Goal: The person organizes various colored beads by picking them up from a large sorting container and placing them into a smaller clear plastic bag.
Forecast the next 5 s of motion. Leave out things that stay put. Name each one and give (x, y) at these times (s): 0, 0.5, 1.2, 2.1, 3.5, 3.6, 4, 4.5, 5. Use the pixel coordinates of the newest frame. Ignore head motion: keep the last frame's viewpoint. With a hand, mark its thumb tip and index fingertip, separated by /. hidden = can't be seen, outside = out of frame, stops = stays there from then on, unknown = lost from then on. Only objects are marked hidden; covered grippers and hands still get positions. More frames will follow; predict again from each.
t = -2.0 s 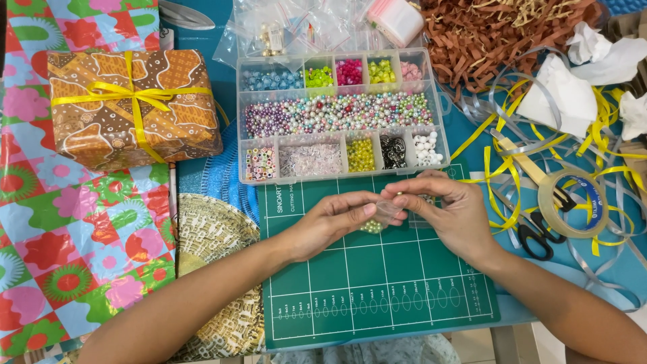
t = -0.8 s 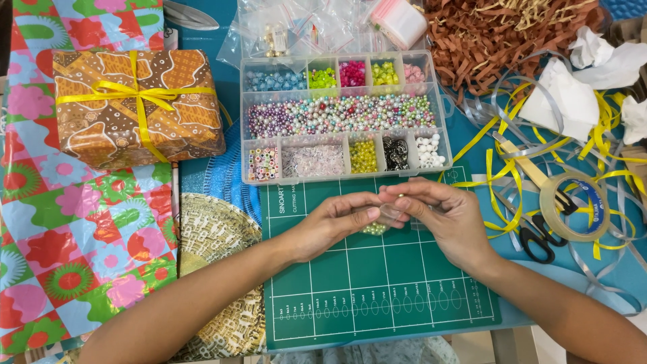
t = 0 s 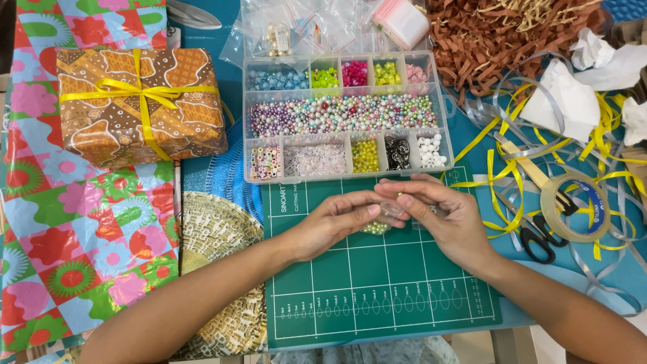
pinch of pale green pearl beads: hidden hidden hidden hidden (416, 168) (414, 183) (407, 195) (408, 197) (412, 191)
right hand: (398, 199)/(384, 187) (396, 198)/(375, 190) (455, 123)/(439, 110) (418, 117)/(414, 105) (410, 169)/(405, 162) (411, 188)/(404, 178) (409, 198)/(402, 189) (409, 201)/(402, 190) (410, 197)/(398, 185)

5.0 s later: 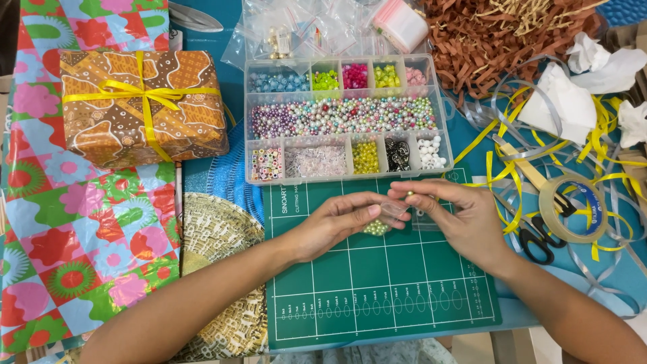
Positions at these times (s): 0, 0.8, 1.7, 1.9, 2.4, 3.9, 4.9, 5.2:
right hand: (408, 199)/(396, 187) (411, 200)/(392, 190) (435, 109)/(427, 104) (433, 107)/(420, 97) (405, 204)/(389, 177) (424, 104)/(426, 98) (419, 96)/(409, 92) (416, 98)/(412, 89)

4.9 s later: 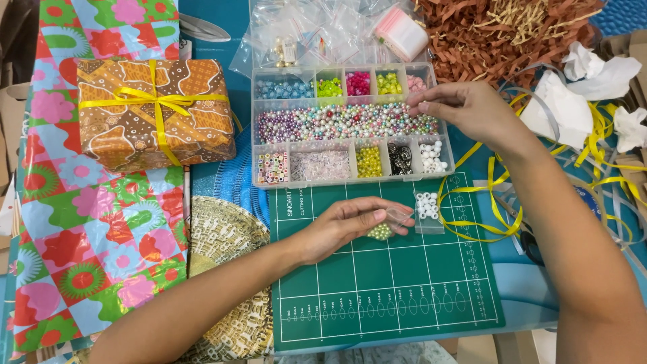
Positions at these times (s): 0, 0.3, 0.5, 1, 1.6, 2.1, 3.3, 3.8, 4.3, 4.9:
right hand: (419, 107)/(410, 102) (417, 108)/(412, 100) (414, 112)/(412, 102) (424, 101)/(413, 99) (413, 196)/(400, 187) (413, 206)/(393, 197) (432, 142)/(418, 116) (418, 117)/(410, 115) stops

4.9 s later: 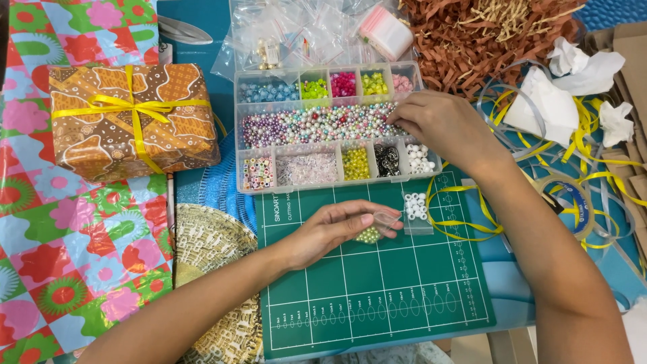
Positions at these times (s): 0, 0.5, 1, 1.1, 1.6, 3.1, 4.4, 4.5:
pale green pearl bead: hidden hidden (386, 142) (391, 178) (392, 211) hidden hidden hidden
right hand: (399, 122)/(397, 122) (397, 123)/(394, 121) (392, 149)/(386, 139) (393, 184)/(386, 169) (396, 214)/(391, 197) (414, 118)/(410, 114) (409, 134)/(410, 131) (409, 134)/(409, 131)

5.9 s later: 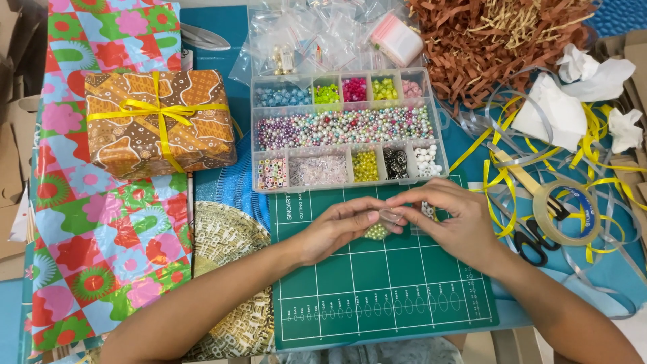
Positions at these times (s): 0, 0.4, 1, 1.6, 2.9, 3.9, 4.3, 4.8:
right hand: (394, 211)/(391, 201) (396, 206)/(389, 201) (402, 210)/(394, 192) (396, 212)/(391, 193) (445, 104)/(436, 101) (436, 107)/(429, 111) (427, 117)/(429, 116) (430, 136)/(418, 119)

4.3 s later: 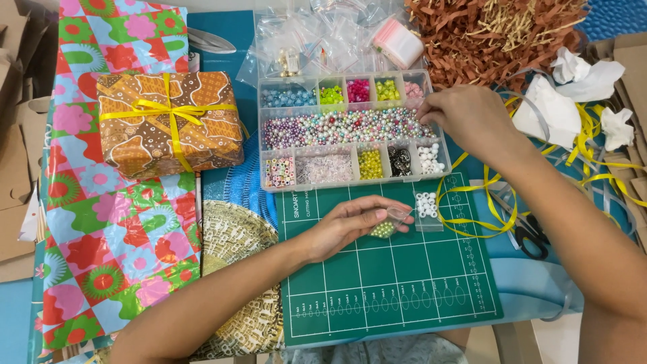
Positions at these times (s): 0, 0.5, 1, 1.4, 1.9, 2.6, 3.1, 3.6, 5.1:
right hand: (424, 119)/(426, 117) (428, 136)/(416, 121) (413, 205)/(398, 192) (410, 208)/(393, 194) (426, 176)/(421, 156) (424, 110)/(419, 111) (432, 107)/(423, 111) (422, 114)/(421, 112) (407, 201)/(399, 195)

